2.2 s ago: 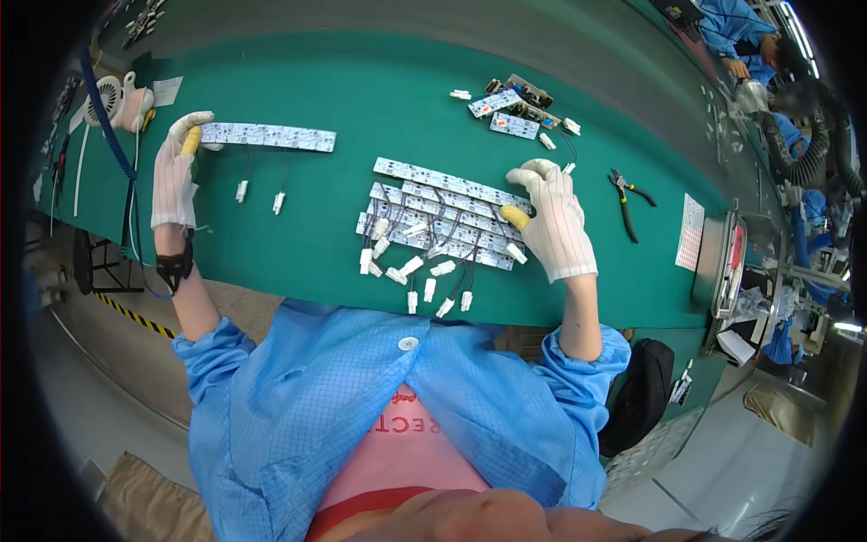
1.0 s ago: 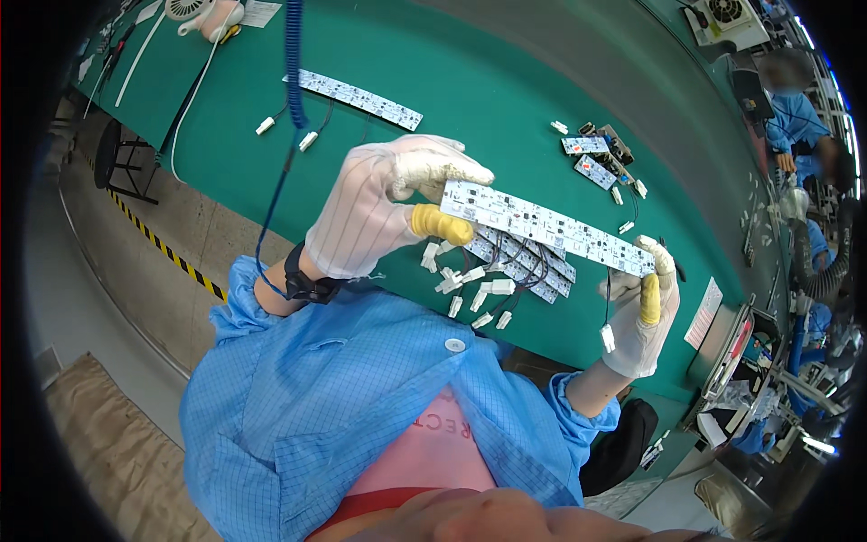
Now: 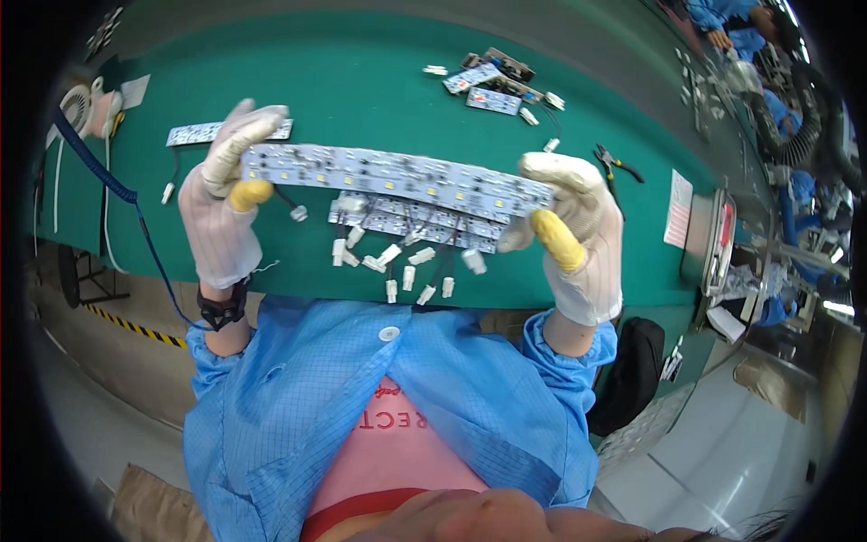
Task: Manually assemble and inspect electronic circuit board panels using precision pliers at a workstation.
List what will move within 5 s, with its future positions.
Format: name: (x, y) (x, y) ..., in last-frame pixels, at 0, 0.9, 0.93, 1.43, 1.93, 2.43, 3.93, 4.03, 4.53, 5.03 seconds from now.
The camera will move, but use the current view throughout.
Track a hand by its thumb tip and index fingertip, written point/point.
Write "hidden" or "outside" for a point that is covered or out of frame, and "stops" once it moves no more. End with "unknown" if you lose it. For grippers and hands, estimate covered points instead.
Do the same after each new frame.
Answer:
long white circuit board panel with wires: (400, 176) (405, 179) (404, 179) (388, 163) (387, 163) (385, 160) (238, 116) (229, 119) stops
short white circuit board panel with wires: (458, 210) (458, 210) (458, 210) (458, 210) (458, 210) (458, 210) (435, 190) (443, 206) (432, 191) (424, 192)
left hand: (271, 180)/(274, 120) (317, 229)/(308, 139) (321, 235)/(310, 142) (289, 161)/(278, 115) (293, 157)/(287, 107) (274, 164)/(270, 95) (185, 112)/(186, 93) (222, 119)/(217, 82) (375, 232)/(365, 171) (355, 227)/(345, 158)
right hand: (541, 214)/(528, 161) (544, 186)/(535, 147) (543, 183)/(534, 145) (537, 201)/(526, 155) (535, 200)/(526, 155) (526, 181)/(514, 143) (476, 212)/(476, 179) (491, 220)/(501, 182) (525, 200)/(518, 162) (531, 198)/(514, 166)

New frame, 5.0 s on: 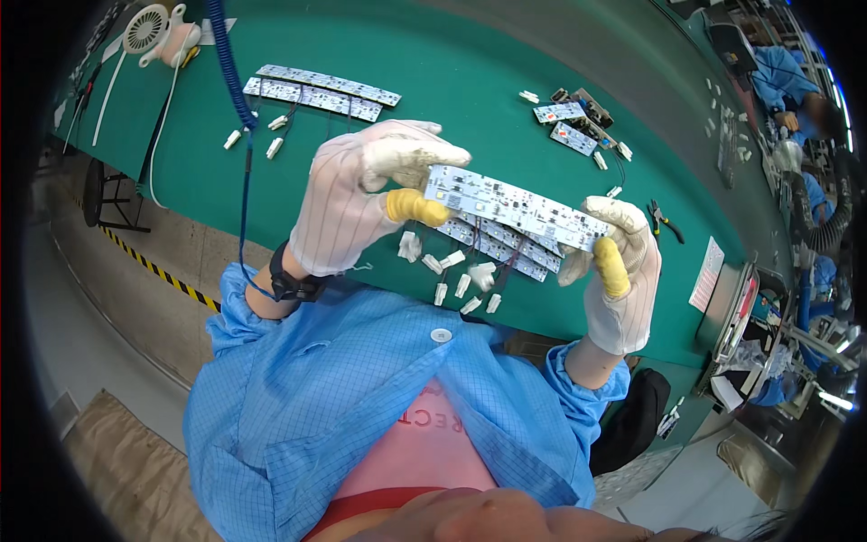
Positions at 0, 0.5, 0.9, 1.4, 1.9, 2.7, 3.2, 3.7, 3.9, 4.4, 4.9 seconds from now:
short white circuit board panel with wires: (518, 207) (505, 203) (504, 200) (514, 200) (511, 199) (509, 199) (504, 193) (335, 69) (331, 61) stops
bunch of wired circuit board panels: (725, 152) (725, 152) (725, 152) (725, 152) (725, 152) (725, 152) (725, 152) (725, 152) (725, 152) (725, 152) (716, 78)
left hand: (444, 223)/(445, 155) (428, 181)/(431, 137) (426, 185)/(430, 131) (453, 220)/(459, 147) (438, 194)/(441, 146) (420, 174)/(428, 150) (419, 162)/(434, 142) (285, 61)/(296, 44) (355, 81)/(361, 49) (456, 232)/(471, 217) (480, 236)/(483, 228)
right hand: (603, 236)/(589, 204) (596, 251)/(576, 204) (589, 244)/(575, 200) (587, 229)/(580, 194) (590, 232)/(577, 196) (590, 215)/(567, 218) (584, 206)/(560, 211) (545, 234)/(561, 184) (553, 241)/(565, 200) (681, 142)/(718, 148) (683, 111)/(697, 97)

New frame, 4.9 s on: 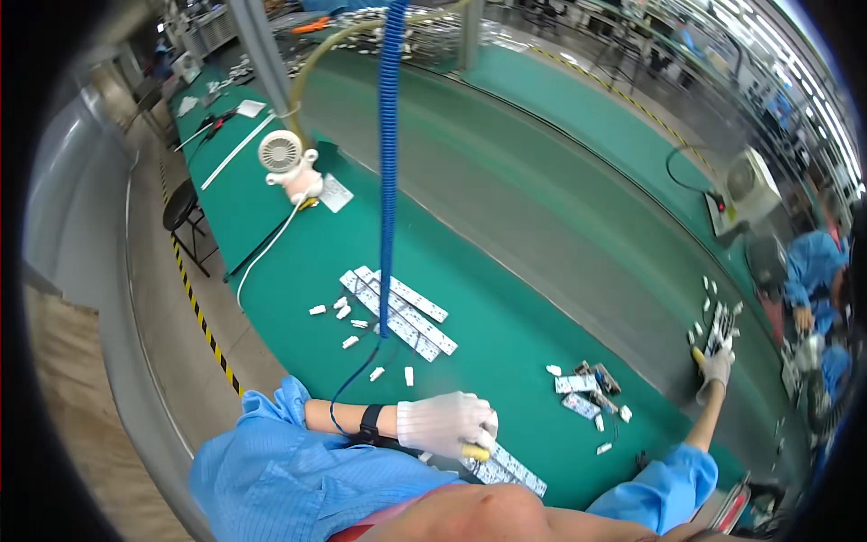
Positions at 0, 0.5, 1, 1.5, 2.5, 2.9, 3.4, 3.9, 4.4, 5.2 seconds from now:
bunch of wired circuit board panels: (718, 333) (713, 317) (728, 316) (632, 382) (516, 425) (496, 453) stops
long white circuit board panel with wires: hidden hidden hidden hidden (531, 400) (526, 405) (508, 445) stops
left hand: (481, 457)/(485, 452) (486, 432)/(513, 402) (482, 446)/(504, 422) (458, 477)/(496, 460) (436, 416)/(426, 398) (453, 484)/(471, 453) (448, 418)/(464, 360) (441, 443)/(453, 393) (441, 442)/(455, 399) (432, 443)/(453, 398)
right hand: (702, 342)/(719, 323) (707, 345)/(720, 315) (713, 347)/(728, 323) (620, 446)/(636, 419) (534, 464)/(570, 418) (558, 444)/(573, 422) (580, 478)/(574, 462) (591, 487)/(592, 456) (588, 485)/(590, 460) (585, 484)/(595, 458)

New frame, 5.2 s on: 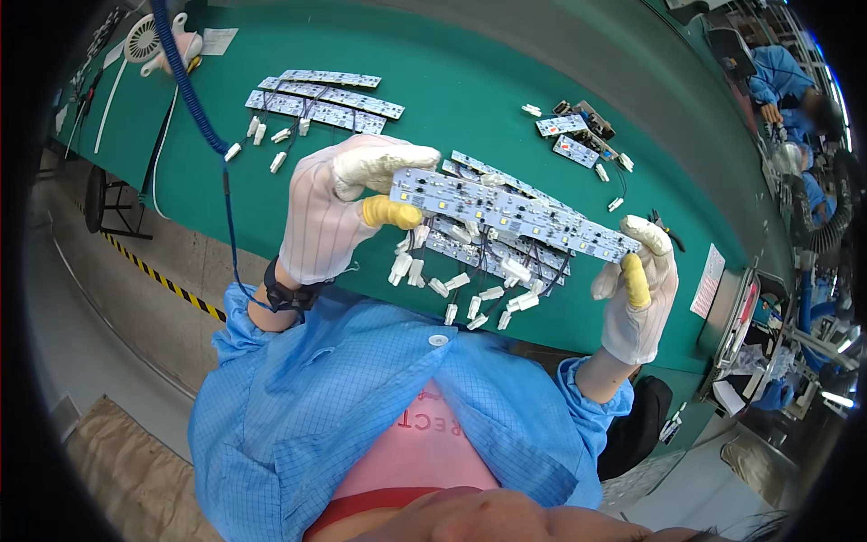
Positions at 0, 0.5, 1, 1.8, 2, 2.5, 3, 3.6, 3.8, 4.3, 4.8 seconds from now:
long white circuit board panel with wires: (518, 214) (513, 213) (508, 212) (503, 210) (503, 210) (506, 203) (503, 203) (503, 188) (505, 192) (500, 185) (498, 184)
left hand: (421, 228)/(427, 159) (406, 212)/(413, 155) (412, 211)/(404, 156) (391, 197)/(390, 134) (378, 182)/(382, 127) (377, 154)/(378, 124) (411, 205)/(410, 146) (400, 166)/(402, 119) (406, 192)/(410, 129) (393, 160)/(398, 114) (402, 173)/(409, 124)
right hand: (630, 251)/(626, 219) (633, 249)/(622, 221) (644, 254)/(617, 219) (622, 254)/(609, 225) (615, 253)/(609, 224) (621, 258)/(603, 221) (620, 232)/(606, 205) (616, 237)/(607, 206) (615, 232)/(606, 203) (614, 245)/(607, 209) (615, 227)/(604, 200)

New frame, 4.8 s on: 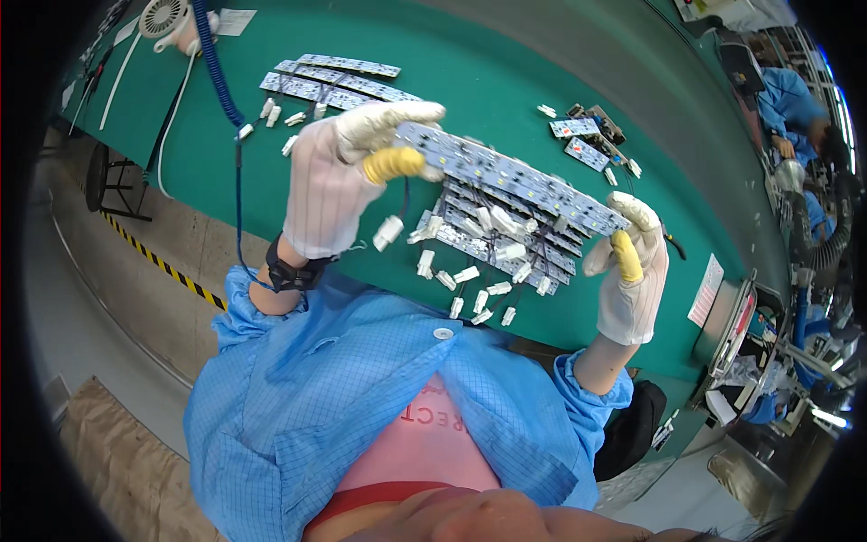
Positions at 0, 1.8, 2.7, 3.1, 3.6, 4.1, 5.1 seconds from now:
long white circuit board panel with wires: (324, 93) (324, 93) (351, 81) outside outside stops
long white circuit board panel with wires: (347, 81) (347, 81) (363, 67) outside outside stops
short white circuit board panel with wires: (348, 64) (348, 64) (372, 41) outside outside stops
long white circuit board panel with wires: (518, 176) (518, 176) (353, 54) hidden hidden hidden hidden
left hand: (428, 155)/(434, 109) (412, 114)/(431, 108) (315, 103)/(328, 44) outside (455, 267)/(500, 219) (460, 287)/(522, 220) (446, 279)/(518, 242)
right hand: (626, 227)/(615, 201) (627, 225)/(597, 226) (598, 225)/(592, 199) (598, 198)/(598, 180) (557, 211)/(571, 192) (561, 215)/(569, 197) (563, 232)/(566, 215)

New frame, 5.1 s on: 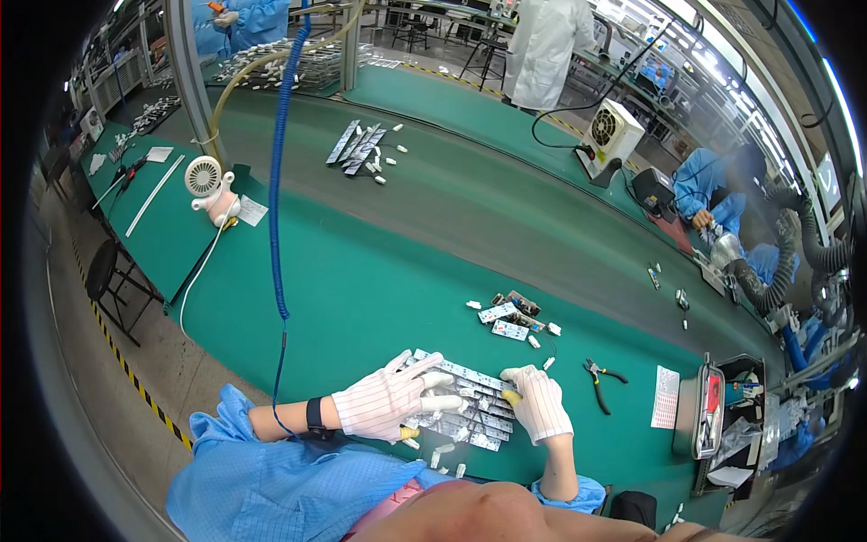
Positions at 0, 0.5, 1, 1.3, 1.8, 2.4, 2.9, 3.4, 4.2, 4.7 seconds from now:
long white circuit board panel with wires: (466, 373) (475, 364) (465, 359) (462, 362) (454, 367) (450, 374) (458, 368) (452, 371) (454, 359) (450, 375)
left hand: (410, 438)/(461, 403) (416, 425)/(433, 382) (448, 443)/(481, 419) (439, 450)/(459, 438) (391, 356)/(396, 304) (401, 378)/(404, 341) (400, 374)/(392, 329) (388, 361)/(388, 334) (396, 324)/(400, 318) (408, 328)/(405, 335)
right hand: (505, 392)/(505, 379) (506, 390)/(512, 371) (503, 381)/(506, 364) (501, 383)/(504, 368) (513, 390)/(518, 382) (531, 385)/(531, 362) (540, 382)/(537, 361) (530, 385)/(529, 366) (595, 310)/(606, 291) (641, 281)/(662, 270)

